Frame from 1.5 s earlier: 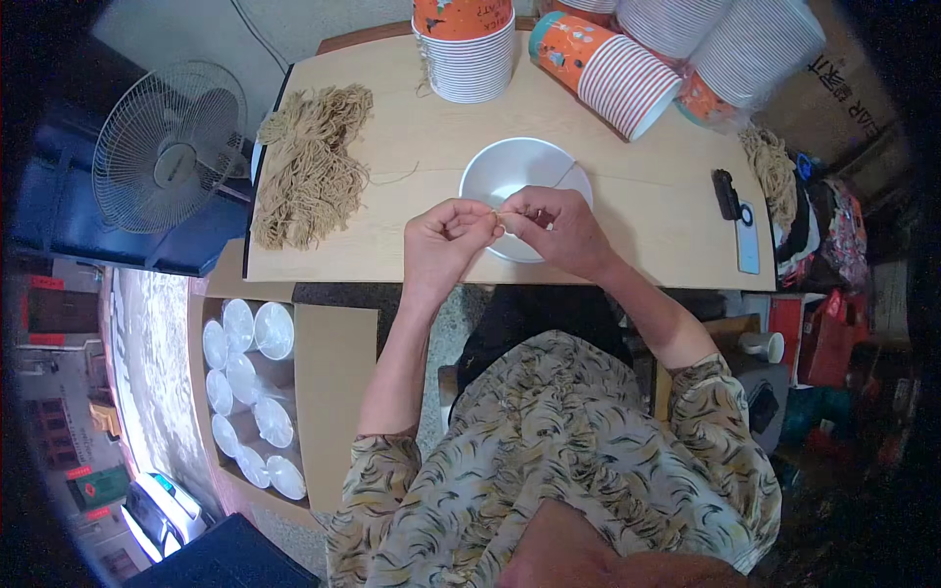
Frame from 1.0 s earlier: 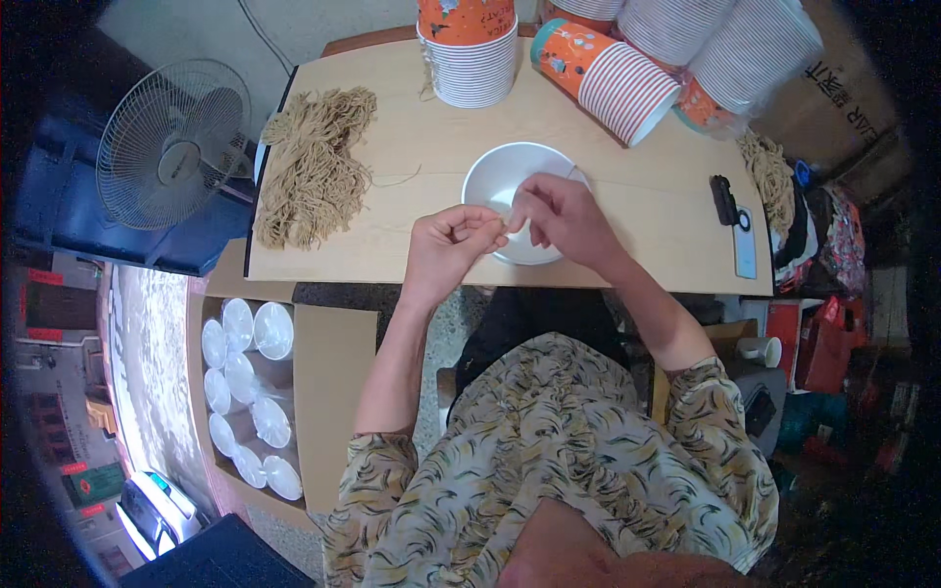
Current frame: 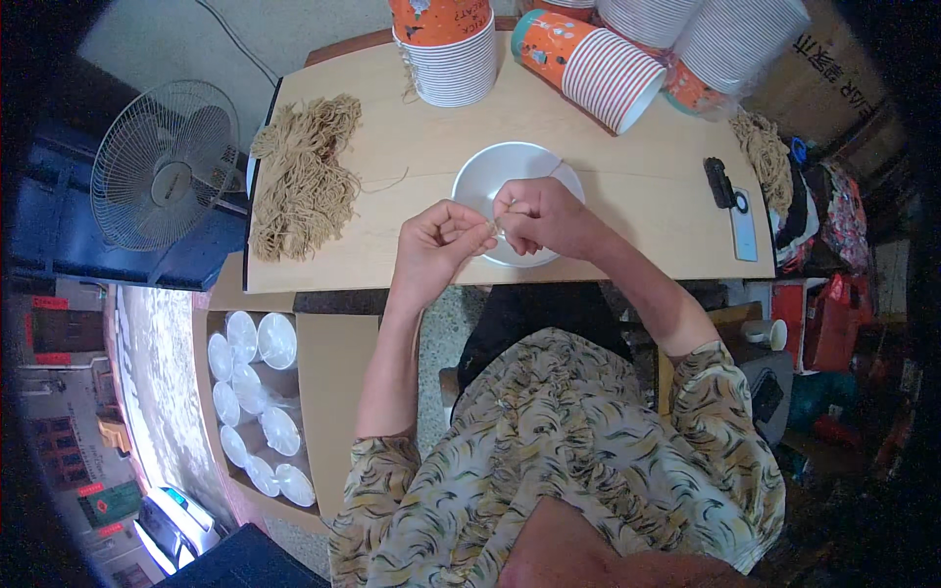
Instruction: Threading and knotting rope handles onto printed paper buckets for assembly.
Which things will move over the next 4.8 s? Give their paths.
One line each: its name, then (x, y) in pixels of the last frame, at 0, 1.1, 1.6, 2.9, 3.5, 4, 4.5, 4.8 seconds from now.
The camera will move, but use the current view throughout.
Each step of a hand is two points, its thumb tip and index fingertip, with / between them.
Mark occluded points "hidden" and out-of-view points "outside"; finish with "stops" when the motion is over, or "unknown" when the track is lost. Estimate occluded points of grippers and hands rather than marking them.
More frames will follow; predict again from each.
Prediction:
orange printed paper bucket: (512, 179) (519, 201) (529, 202) outside outside (445, 13) (432, 7) (432, 7)
piece of tan twine: (498, 228) (500, 210) (517, 206) (452, 33) outside (400, 53) hidden hidden
left hand: (486, 232)/(484, 225) (491, 227)/(494, 208) (493, 236)/(496, 230) (427, 16)/outside outside (382, 32)/(384, 26) (471, 85)/(475, 87) (611, 94)/(615, 72)
right hand: (505, 227)/(502, 225) (507, 195)/(506, 205) (539, 190)/(535, 192) (577, 44)/outside outside outside (525, 10)/outside (655, 85)/(648, 83)

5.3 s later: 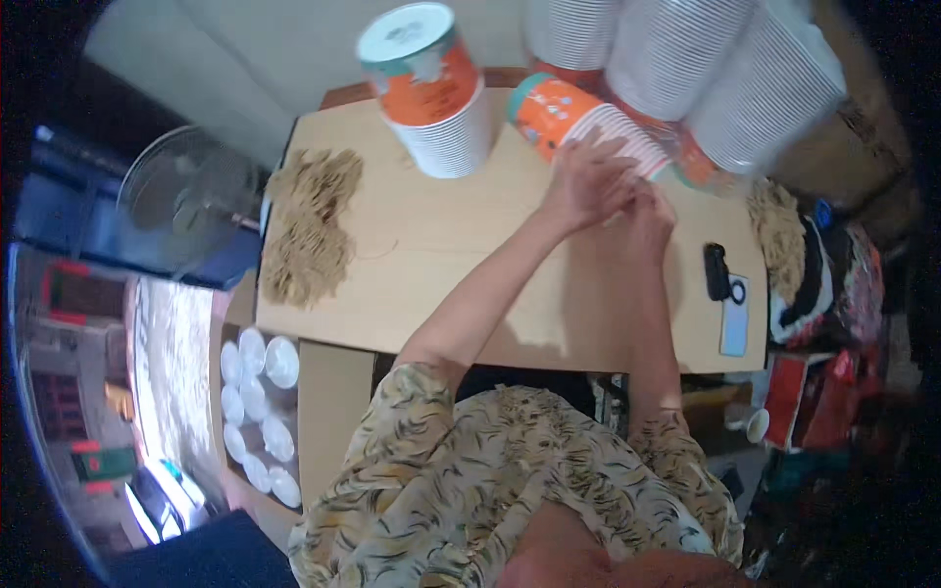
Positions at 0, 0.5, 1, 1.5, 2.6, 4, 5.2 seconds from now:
orange printed paper bucket: (650, 179) (614, 275) (473, 265) (477, 269) (477, 269) (493, 307) (479, 316)
piece of tan twine: (375, 256) (375, 256) (354, 260) (387, 318) (411, 336) hidden hidden
left hand: (626, 192)/(633, 164) (489, 223)/(491, 217) (394, 252)/(385, 252) (428, 344)/(420, 335) (450, 359)/(457, 375) (449, 312)/(457, 301) (453, 307)/(461, 304)
right hand: (636, 184)/(622, 187) (613, 308)/(619, 301) (448, 327)/(445, 316) (436, 346)/(435, 330) (467, 374)/(468, 372) (536, 293)/(537, 273) (513, 297)/(514, 287)

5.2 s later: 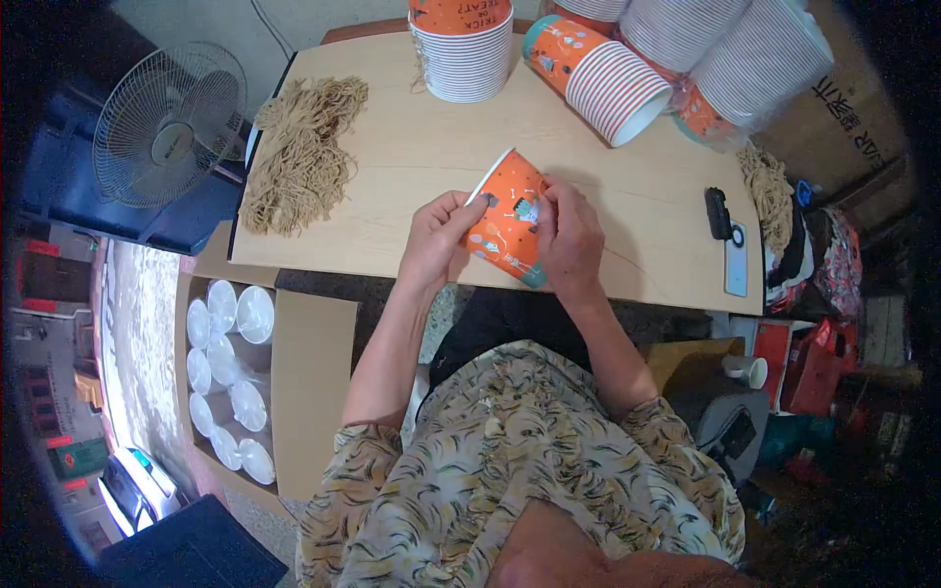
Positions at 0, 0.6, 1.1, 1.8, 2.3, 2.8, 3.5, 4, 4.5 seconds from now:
piece of tan twine: hidden (543, 250) (529, 211) stops
left hand: (481, 207)/(487, 207) (507, 268)/(514, 253) (485, 184)/(488, 164) (488, 183)/(495, 173) stops
right hand: (547, 199)/(549, 188) (568, 203)/(569, 196) (542, 213)/(545, 212) (539, 218)/(543, 216) stops

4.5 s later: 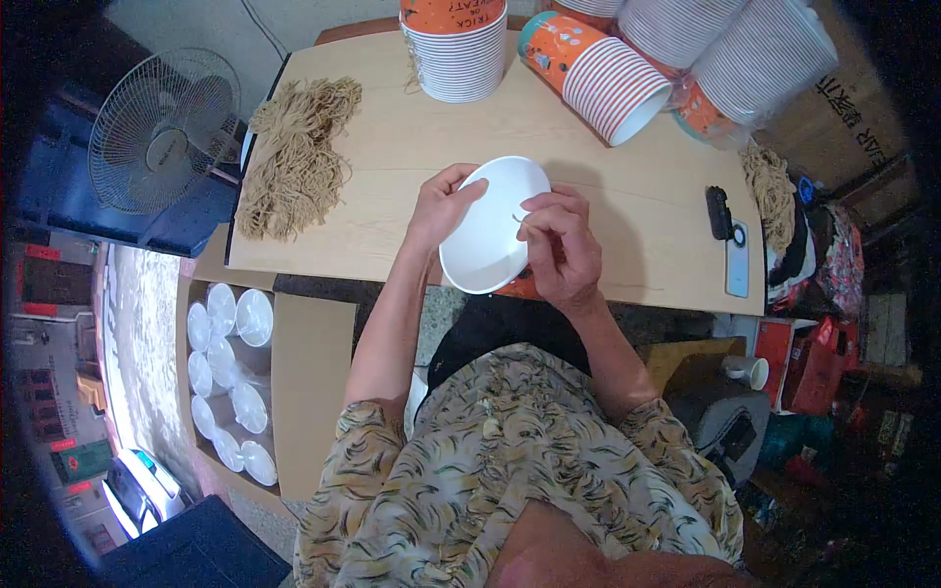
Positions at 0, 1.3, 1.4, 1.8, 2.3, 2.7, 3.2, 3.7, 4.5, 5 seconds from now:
orange printed paper bucket: (496, 226) (476, 196) (485, 194) (485, 194) (485, 194) (481, 215) (488, 227) (492, 225) (473, 219) (469, 222)
piece of tan twine: (520, 220) (568, 223) (558, 234) (532, 257) (534, 263) (515, 264) (503, 272) stops
left hand: (485, 183)/(488, 176) (427, 173)/(427, 159) (431, 166)/(424, 146) (514, 275)/(517, 252) (493, 277)/(492, 253) (466, 293)/(481, 268) (471, 302)/(484, 277) (465, 300)/(484, 278) (464, 298)/(488, 272) (461, 304)/(492, 270)
right hand: (529, 228)/(533, 225) (574, 224)/(569, 224) (561, 235)/(557, 234) (540, 262)/(539, 261) (543, 263)/(542, 265) (521, 253)/(525, 257) (510, 264)/(512, 267) stops

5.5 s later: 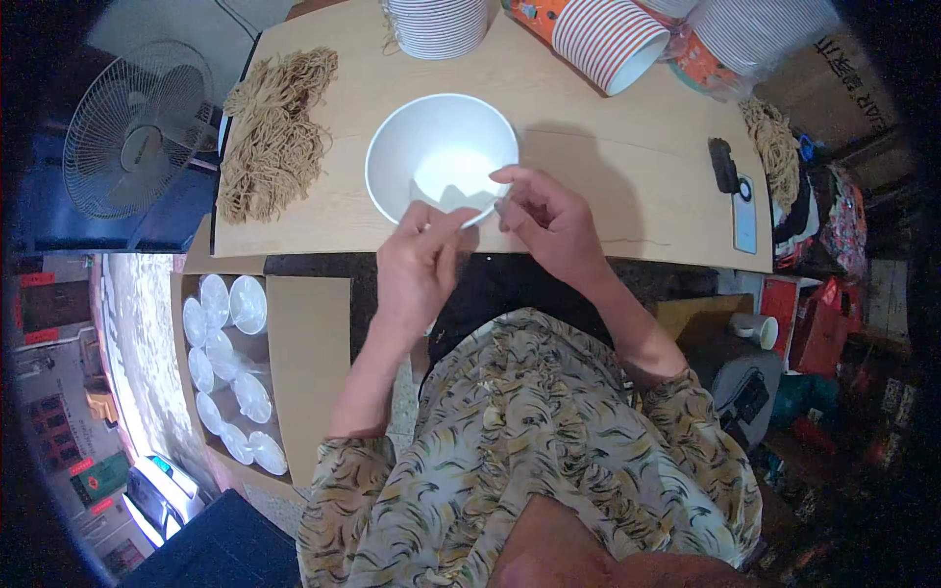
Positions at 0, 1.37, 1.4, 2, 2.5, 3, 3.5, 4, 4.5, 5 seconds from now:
orange printed paper bucket: (443, 163) (435, 147) (432, 148) (410, 136) (417, 125) stops
piece of tan twine: (497, 206) (491, 164) (492, 165) (501, 187) (519, 175) (516, 164) (525, 163) (519, 164) (510, 168) (493, 172)
left hand: (456, 237)/(473, 212) (449, 178)/(454, 159) (448, 178)/(452, 160) (432, 199)/(437, 173) (527, 164)/(513, 189) (507, 154)/(498, 174) (509, 160)/(508, 176) (500, 169)/(506, 170) (491, 180)/(497, 171) (480, 176)/(479, 161)
right hand: (505, 206)/(502, 194) (507, 172)/(510, 173) (508, 171)/(510, 173) (539, 175)/(532, 187) (544, 173)/(545, 172) (555, 148)/(533, 148) (548, 161)/(542, 163) (542, 156)/(537, 154) (526, 146)/(519, 150) (498, 152)/(495, 165)

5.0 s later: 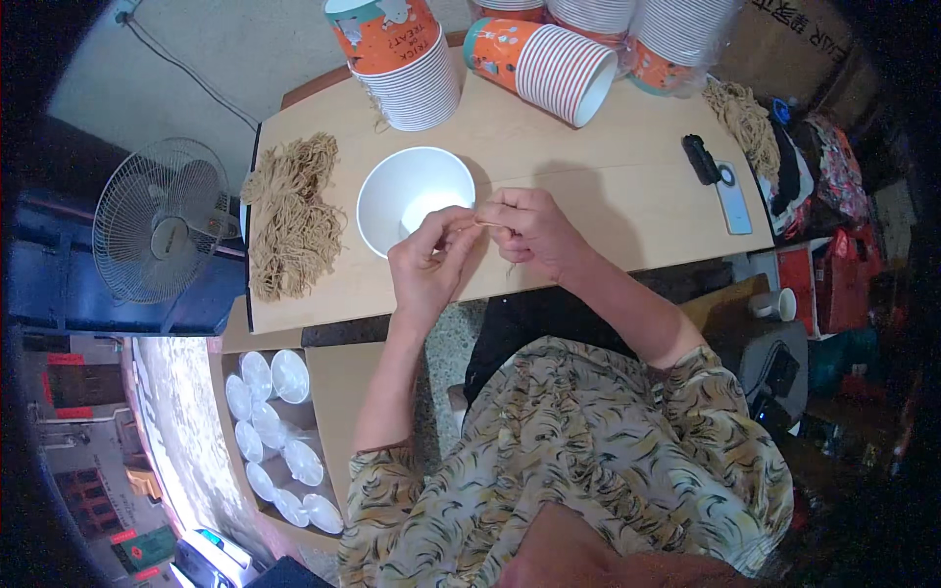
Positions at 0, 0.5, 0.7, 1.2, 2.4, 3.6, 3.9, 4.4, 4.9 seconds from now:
right hand: (485, 207)/(486, 219) (492, 207)/(485, 209) (492, 228)/(489, 218) (493, 234)/(491, 228) (494, 227)/(493, 232) (492, 234)/(489, 236) (496, 225)/(492, 234) (492, 225)/(489, 231) (499, 207)/(497, 216)

